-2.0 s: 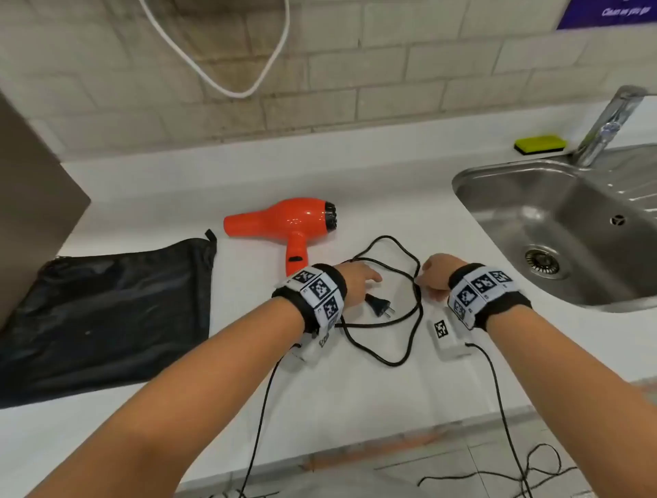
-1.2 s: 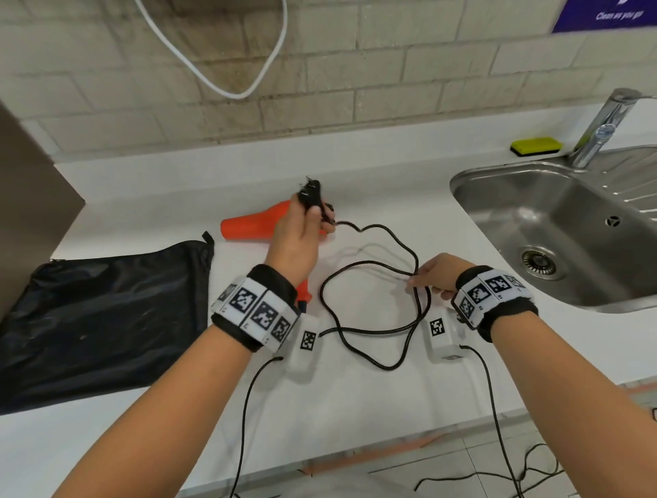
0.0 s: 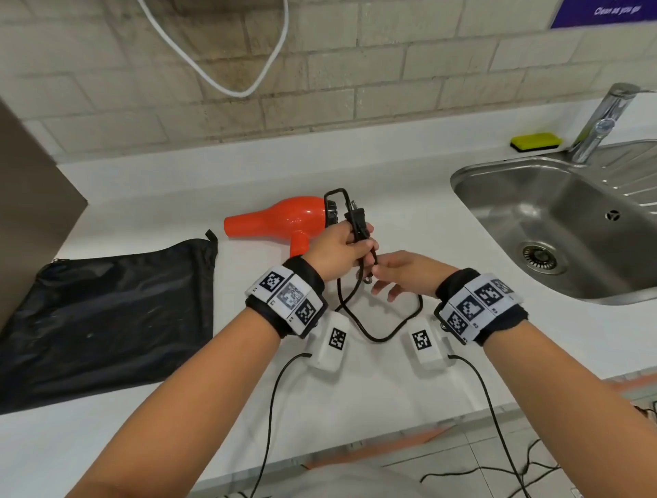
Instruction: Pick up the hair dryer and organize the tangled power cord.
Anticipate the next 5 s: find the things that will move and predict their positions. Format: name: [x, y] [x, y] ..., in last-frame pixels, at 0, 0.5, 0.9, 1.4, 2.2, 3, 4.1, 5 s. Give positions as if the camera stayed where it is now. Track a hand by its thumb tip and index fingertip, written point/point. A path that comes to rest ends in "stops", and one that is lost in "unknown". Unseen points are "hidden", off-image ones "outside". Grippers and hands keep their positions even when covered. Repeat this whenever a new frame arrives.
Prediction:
black power cord with plug: [364, 269] [382, 280] [382, 284] [360, 275] [356, 279] [366, 260] [368, 255] [374, 259]
left hand: [369, 241]/[373, 229] [381, 241]/[384, 246] [394, 227]/[396, 250] [290, 205]/[301, 217] [285, 205]/[297, 215] [270, 199]/[278, 188] [276, 166]/[289, 184] [347, 271]/[343, 276]
right hand: [368, 269]/[361, 280] [440, 233]/[427, 235] [386, 251]/[375, 258] [408, 266]/[390, 261] [396, 261]/[399, 259] [416, 259]/[406, 243] [375, 268]/[386, 262] [380, 264]/[379, 266]

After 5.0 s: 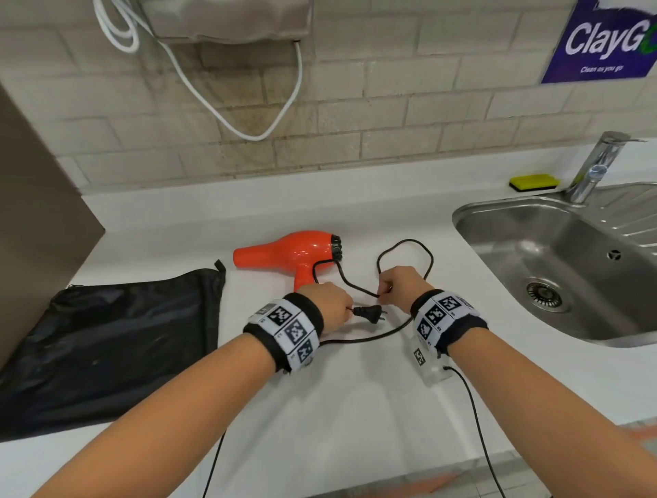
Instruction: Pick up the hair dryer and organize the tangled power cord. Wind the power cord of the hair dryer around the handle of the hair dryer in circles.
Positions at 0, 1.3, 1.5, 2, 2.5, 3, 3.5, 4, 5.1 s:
orange hair dryer: [299, 254] [287, 250] [306, 269] [288, 299] [285, 289] [283, 292] [282, 293] [282, 294] [276, 291]
black power cord with plug: [377, 294] [380, 273] [353, 261] [346, 265] [341, 255] [336, 252] [324, 254] [357, 273] [344, 254]
left hand: [351, 305]/[347, 309] [328, 267]/[332, 255] [324, 237]/[329, 229] [305, 237]/[314, 212] [304, 164]/[320, 197] [313, 157]/[326, 173] [265, 151]/[289, 141] [291, 154]/[309, 152] [307, 157]/[320, 187]
right hand: [383, 299]/[382, 300] [348, 267]/[348, 270] [359, 213]/[352, 214] [350, 201]/[344, 215] [329, 168]/[354, 197] [328, 139]/[325, 171] [321, 254]/[310, 243] [308, 208]/[289, 201] [325, 163]/[314, 174]

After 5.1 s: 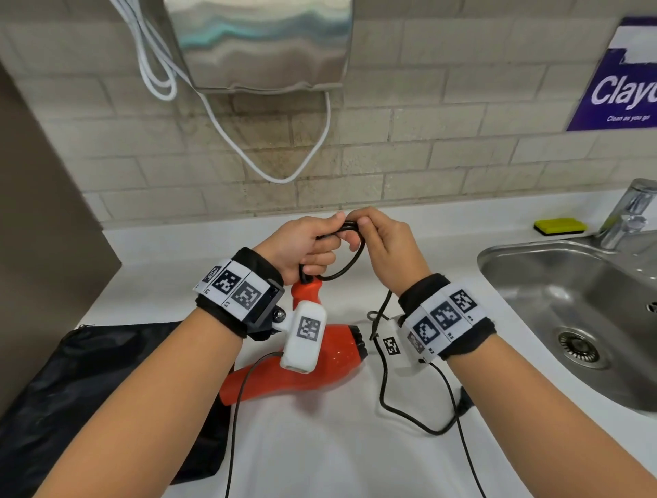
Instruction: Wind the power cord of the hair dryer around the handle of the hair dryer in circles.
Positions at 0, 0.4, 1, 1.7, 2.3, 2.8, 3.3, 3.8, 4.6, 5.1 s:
black power cord with plug: [378, 313] [354, 276] [329, 276] [380, 294] [365, 299] [373, 271] [386, 266] [356, 293] [364, 277] [349, 246]
left hand: [341, 209]/[355, 242] [317, 207]/[347, 215] [328, 207]/[342, 206] [361, 207]/[355, 253] [344, 225]/[356, 251] [332, 212]/[336, 241] [312, 205]/[322, 230] [314, 206]/[323, 230] [321, 206]/[330, 232] [321, 211]/[334, 236]
right hand: [359, 216]/[346, 225] [345, 288]/[342, 275] [334, 288]/[319, 285] [342, 229]/[341, 234] [349, 224]/[352, 252] [375, 269]/[382, 290] [432, 254]/[423, 262] [428, 317]/[402, 315] [377, 291]/[384, 291] [338, 254]/[329, 243]

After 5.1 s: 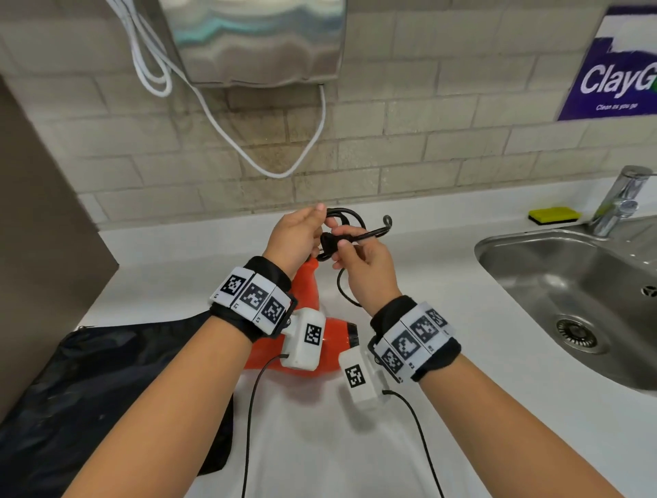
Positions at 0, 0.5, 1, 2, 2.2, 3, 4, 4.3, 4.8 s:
black power cord with plug: [350, 235] [353, 223] [364, 225] [356, 243] [351, 239] [334, 236] [331, 237] [323, 235] [320, 229]
left hand: [321, 202]/[335, 226] [316, 204]/[335, 222] [322, 211]/[332, 233] [308, 204]/[327, 221] [296, 202]/[316, 216] [301, 197]/[320, 221] [298, 200]/[313, 216] [300, 201]/[315, 216] [301, 197]/[322, 220]
right hand: [339, 244]/[331, 233] [326, 233]/[331, 226] [334, 243]/[335, 230] [391, 304]/[383, 310] [404, 330]/[407, 327] [328, 251]/[322, 252] [354, 254]/[351, 229] [347, 236]/[332, 222] [327, 237]/[321, 252]

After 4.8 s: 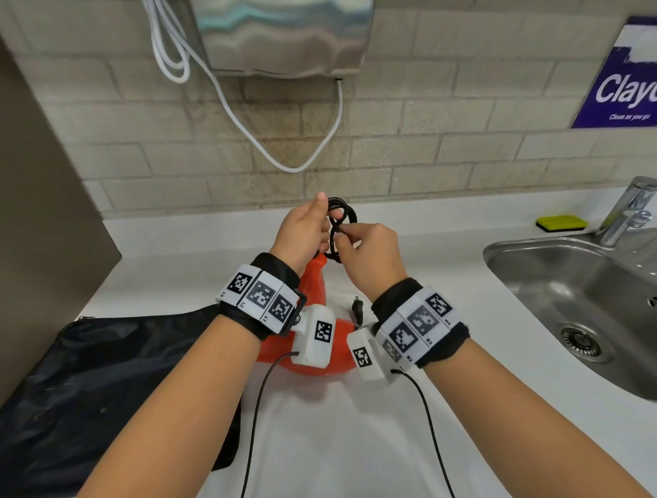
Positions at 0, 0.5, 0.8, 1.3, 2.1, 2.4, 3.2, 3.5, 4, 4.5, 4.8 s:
black power cord with plug: [340, 224] [352, 228] [361, 232] [355, 253] [355, 251] [362, 253] [368, 254] [364, 251] [350, 242] stops
left hand: [322, 190]/[342, 215] [335, 198]/[352, 224] [346, 208]/[358, 233] [336, 205]/[341, 231] [332, 206]/[343, 237] [350, 212]/[367, 244] [350, 211]/[360, 239] [346, 222]/[365, 238] [342, 221]/[348, 227] [337, 202]/[359, 224] [339, 199]/[350, 224]
right hand: [346, 233]/[339, 248] [338, 243]/[351, 236] [352, 232]/[361, 194] [386, 267]/[384, 283] [371, 232]/[368, 251] [383, 176]/[374, 192] [368, 204]/[370, 201] [363, 193]/[369, 198] [348, 233]/[338, 228] [351, 245]/[337, 224] [358, 251]/[351, 250]

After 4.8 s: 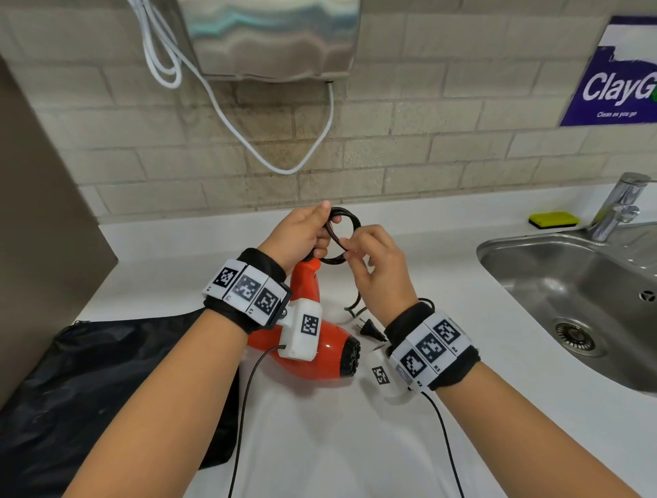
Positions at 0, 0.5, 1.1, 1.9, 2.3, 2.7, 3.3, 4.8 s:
black power cord with plug: [342, 237] [339, 246] [339, 244] [346, 243] [336, 251] [335, 249] [334, 257] [338, 250]
left hand: [329, 199]/[341, 223] [323, 198]/[333, 219] [325, 198]/[341, 216] [347, 205]/[355, 234] [318, 203]/[324, 231] [314, 201]/[325, 227] [315, 201]/[326, 227] [326, 207]/[333, 223]
right hand: [350, 249]/[342, 248] [386, 348]/[391, 339] [388, 243]/[391, 255] [357, 236]/[344, 211] [366, 245]/[352, 241] [426, 301]/[428, 306] [331, 269]/[316, 253] [347, 270]/[333, 269]

